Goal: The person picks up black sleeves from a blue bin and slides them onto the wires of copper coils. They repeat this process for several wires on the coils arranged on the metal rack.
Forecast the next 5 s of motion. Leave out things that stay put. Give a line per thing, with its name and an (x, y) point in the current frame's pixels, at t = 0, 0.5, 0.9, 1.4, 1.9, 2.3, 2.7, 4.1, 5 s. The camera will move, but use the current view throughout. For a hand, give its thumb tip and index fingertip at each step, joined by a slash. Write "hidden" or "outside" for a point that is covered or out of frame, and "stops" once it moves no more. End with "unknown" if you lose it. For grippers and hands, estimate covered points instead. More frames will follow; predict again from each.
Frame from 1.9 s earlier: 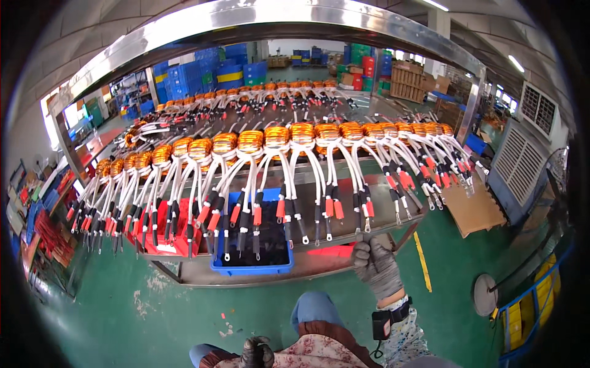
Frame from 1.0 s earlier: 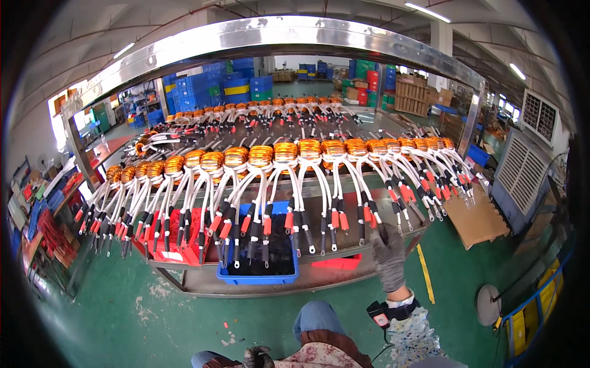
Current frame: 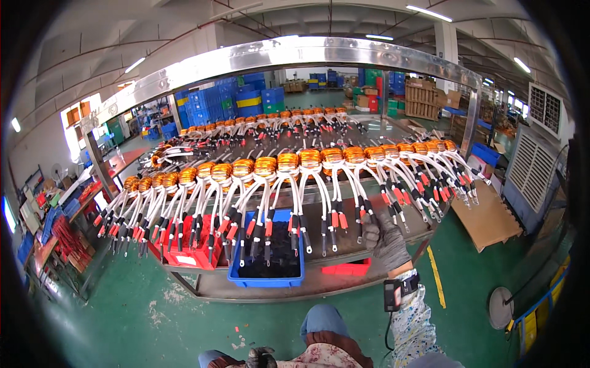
bunch of black sleeves: hidden hidden hidden hidden hidden (341, 360) hidden (396, 321) (391, 297)
right hand: (383, 215)/(371, 217) (382, 220)/(370, 226) (318, 297)/(315, 295) (298, 319)/(295, 315) (319, 322)/(317, 319) (346, 340)/(341, 336) outside/(356, 367) (390, 241)/(387, 248) (400, 242)/(394, 249)

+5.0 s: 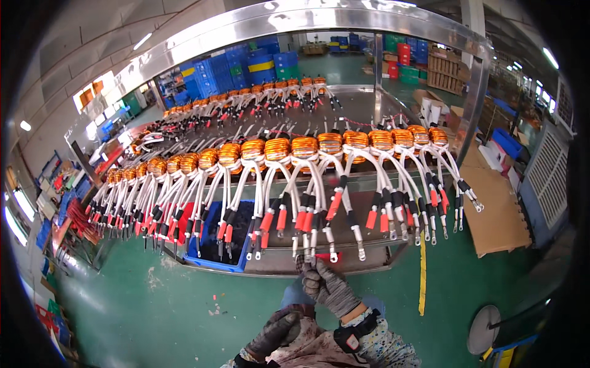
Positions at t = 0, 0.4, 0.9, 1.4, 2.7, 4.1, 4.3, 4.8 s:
bunch of black sleeves: (290, 320) (214, 309) (294, 314) (292, 316) (280, 318) (280, 315) (285, 313) (293, 317)
black sleeve: (307, 265) (319, 262) (330, 242) (327, 240) hidden hidden hidden hidden
left hand: (294, 315)/(301, 321) (211, 302)/(224, 304) (294, 308)/(305, 305) (295, 313)/(303, 316) (282, 311)/(292, 319) (271, 299)/(293, 306) (282, 301)/(298, 308) (291, 307)/(301, 315)
right hand: (323, 262)/(311, 268) (326, 259)/(314, 266) (330, 248)/(333, 246) (337, 236)/(327, 244) (319, 262)/(309, 265) (284, 318)/(283, 304) (288, 320)/(291, 310) (315, 289)/(319, 286)

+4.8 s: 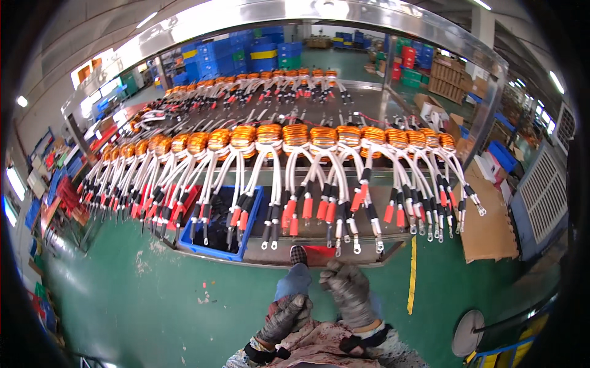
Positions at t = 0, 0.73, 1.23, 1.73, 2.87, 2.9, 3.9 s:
black sleeve: (330, 267) (354, 258) (351, 231) (358, 227) (360, 233) stops
left hand: (301, 300)/(309, 308) (294, 301)/(303, 309) (295, 296)/(303, 304) (295, 303)/(299, 315) (291, 292)/(305, 293) (291, 292)/(305, 292) (289, 298)/(304, 303)
right hand: (330, 281)/(333, 279) (365, 258)/(350, 261) (355, 239)/(357, 233) (365, 228)/(351, 235) (301, 312)/(303, 300) (299, 313)/(301, 302) (347, 263)/(331, 266)

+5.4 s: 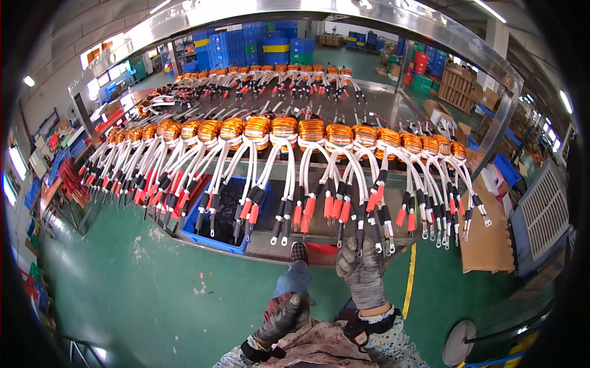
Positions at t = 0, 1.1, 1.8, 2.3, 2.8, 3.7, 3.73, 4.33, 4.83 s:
bunch of black sleeves: (300, 311) (302, 309) (305, 309) (308, 307) (307, 310) (309, 300) (308, 303) stops
left hand: (298, 297)/(314, 302) (300, 295)/(315, 300) (304, 294)/(319, 299) (303, 298)/(319, 304) (304, 298)/(319, 305) (301, 286)/(321, 291) (299, 287)/(321, 291) (309, 294)/(318, 288) (310, 295)/(323, 294)
right hand: (372, 238)/(351, 247) (393, 258)/(376, 261) (381, 255)/(383, 249) (385, 263)/(387, 256) (386, 238)/(381, 245) (376, 257)/(361, 259) (367, 270)/(354, 268) (320, 302)/(324, 292) (391, 259)/(372, 265)

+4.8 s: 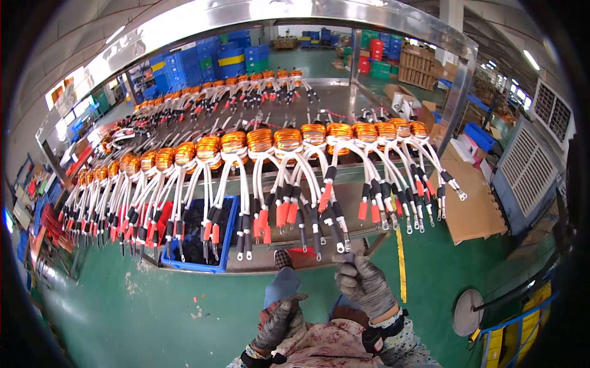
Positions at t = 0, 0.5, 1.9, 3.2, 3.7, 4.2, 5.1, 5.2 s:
black sleeve: (345, 258) (345, 241) (355, 231) hidden hidden hidden hidden hidden
black sleeve: hidden hidden hidden (394, 234) (391, 208) (391, 213) hidden hidden
left hand: (289, 303)/(305, 299) (284, 305)/(300, 304) (280, 296)/(304, 291) (283, 295)/(300, 293) (287, 293)/(296, 288) (297, 287)/(295, 284) (278, 299)/(308, 299) (277, 299)/(309, 297)
right hand: (360, 255)/(342, 264) (356, 243)/(350, 244) (302, 309)/(304, 298) (396, 237)/(400, 228) (392, 214)/(397, 203) (398, 207)/(390, 211) (373, 255)/(372, 250) (326, 305)/(328, 293)

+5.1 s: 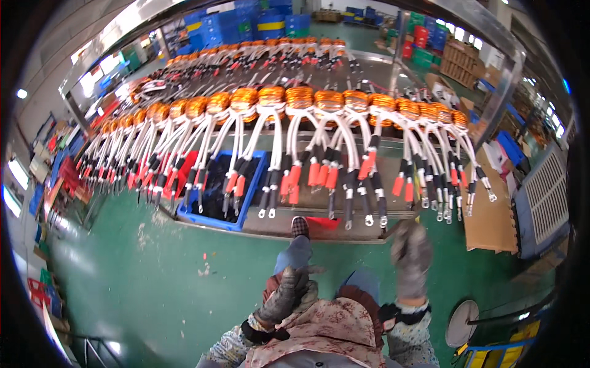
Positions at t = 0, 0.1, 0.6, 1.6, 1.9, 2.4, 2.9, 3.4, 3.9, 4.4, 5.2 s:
black sleeve: hidden hidden hidden (414, 207) (400, 203) (409, 197) (399, 204) (404, 193) hidden hidden hidden
left hand: (291, 268)/(321, 273) (290, 268)/(322, 271) (302, 271)/(317, 262) (293, 264)/(307, 259) (305, 264)/(308, 264) (312, 271)/(309, 260) (306, 265)/(306, 261) (288, 272)/(297, 255) (288, 267)/(313, 259) (296, 270)/(315, 263) (299, 279)/(305, 288)
right hand: (396, 237)/(396, 232) (338, 282)/(343, 269) (316, 281)/(321, 268) (423, 207)/(413, 211) (409, 201)/(395, 203) (409, 204)/(404, 205) (396, 201)/(397, 202) (416, 195)/(401, 199) (330, 278)/(335, 265) (302, 297)/(300, 290) (435, 229)/(420, 228)

